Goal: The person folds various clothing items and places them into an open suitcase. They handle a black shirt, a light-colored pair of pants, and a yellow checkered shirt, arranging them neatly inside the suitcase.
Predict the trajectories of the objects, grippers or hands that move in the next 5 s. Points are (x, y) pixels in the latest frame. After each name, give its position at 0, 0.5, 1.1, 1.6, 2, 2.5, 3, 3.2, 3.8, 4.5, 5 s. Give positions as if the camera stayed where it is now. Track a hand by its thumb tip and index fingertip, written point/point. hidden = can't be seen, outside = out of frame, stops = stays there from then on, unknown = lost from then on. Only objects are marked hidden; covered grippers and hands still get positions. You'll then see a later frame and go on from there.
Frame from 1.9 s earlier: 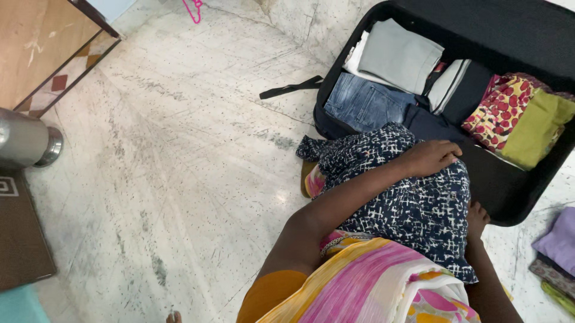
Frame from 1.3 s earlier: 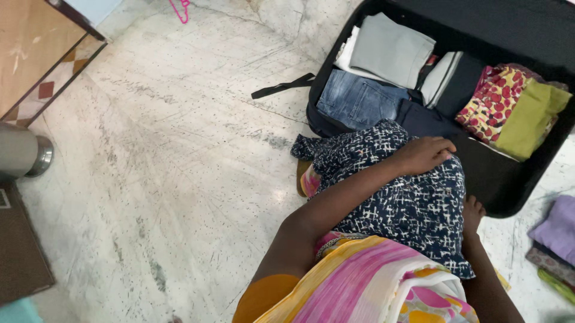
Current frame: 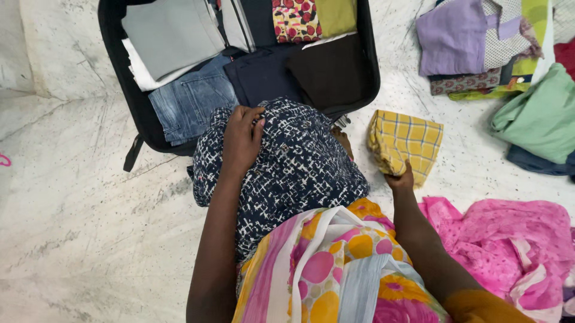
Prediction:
yellow checkered shirt: (405, 146) (510, 17) (247, 168) (253, 156) (258, 154) (255, 159) (218, 149) (192, 155) (223, 132) (269, 157) (248, 166)
left hand: (262, 120)/(262, 108) (240, 108)/(256, 96) (88, 202)/(109, 168) (242, 141)/(214, 116) (244, 143)/(210, 118) (272, 170)/(261, 149) (37, 130)/(76, 124) outside/(7, 155) outside (161, 222)/(150, 214) (203, 196)/(189, 182)
right hand: (411, 148)/(397, 145) (519, 34)/(551, 12) (306, 179)/(281, 172) (255, 161)/(251, 146) (338, 176)/(331, 166) (339, 190)/(327, 163) (322, 146)/(331, 113) (294, 150)/(299, 109) (360, 113)/(353, 86) (312, 118)/(310, 90) (258, 182)/(244, 155)

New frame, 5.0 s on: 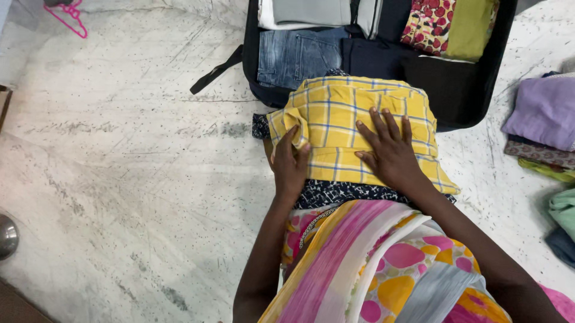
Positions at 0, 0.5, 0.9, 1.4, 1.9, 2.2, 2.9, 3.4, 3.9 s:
yellow checkered shirt: (359, 135) (353, 138) (372, 144) (385, 142) (395, 139) (368, 139) (367, 137) (373, 139) (375, 142)
left hand: (306, 143)/(294, 126) (219, 132)/(196, 123) (406, 159)/(410, 131) (407, 170)/(411, 138) (375, 109)/(396, 107) (388, 117)/(382, 105) (386, 131)/(383, 99) (424, 159)/(427, 123) (420, 160)/(422, 126)
right hand: (358, 154)/(360, 123) (424, 128)/(426, 113) (452, 137)/(425, 144) (461, 131)/(460, 125) (405, 135)/(415, 105) (422, 126)/(430, 102) (439, 119)/(454, 103) (458, 127)/(430, 134) (451, 124)/(425, 128)

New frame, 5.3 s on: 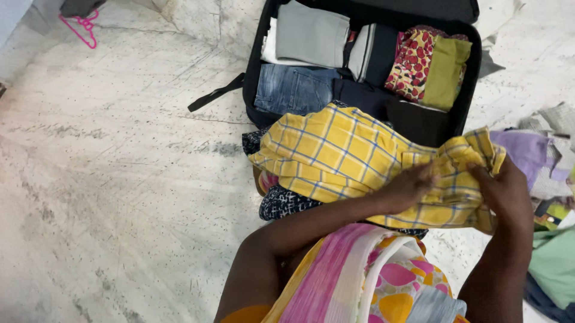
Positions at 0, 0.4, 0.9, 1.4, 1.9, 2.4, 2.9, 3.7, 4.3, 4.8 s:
yellow checkered shirt: (377, 169) (341, 157) (350, 151) (343, 158) (334, 154) (321, 151) (317, 146) (371, 162) (389, 171) (385, 169)
left hand: (435, 181)/(433, 163) (336, 133)/(353, 133) (292, 116)/(313, 115) (264, 162)/(276, 168) (231, 133)/(216, 123) (230, 132)/(222, 113) (222, 137)/(212, 116) (310, 169)/(307, 142) (381, 176)/(392, 154) (378, 195)/(387, 172)
right hand: (471, 166)/(476, 155) (451, 143)/(424, 116) (346, 166)/(351, 134) (338, 167)/(343, 137) (340, 169)/(346, 139) (339, 160)/(305, 148) (343, 164)/(332, 160) (410, 184)/(419, 181) (449, 191)/(461, 188) (446, 187)/(454, 186)

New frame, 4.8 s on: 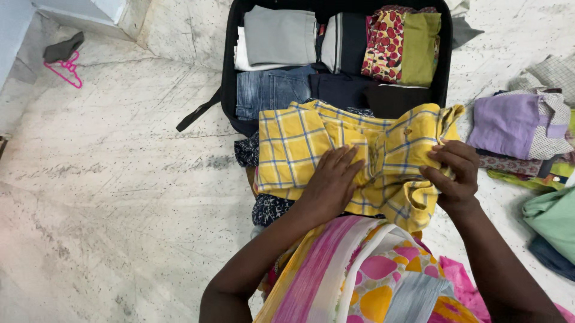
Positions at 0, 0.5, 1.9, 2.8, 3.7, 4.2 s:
yellow checkered shirt: (355, 161) (315, 143) (318, 152) (248, 47) (274, 65) (280, 94)
left hand: (354, 188)/(359, 163) (266, 138)/(299, 134) (305, 142)/(308, 121) (226, 91)/(206, 73) (244, 70)/(238, 62) (277, 98)/(260, 77)
right hand: (416, 170)/(422, 168) (306, 157)/(288, 153) (357, 177)/(323, 159) (277, 17)/(275, 3) (307, 60)/(307, 58) (303, 121)/(294, 105)

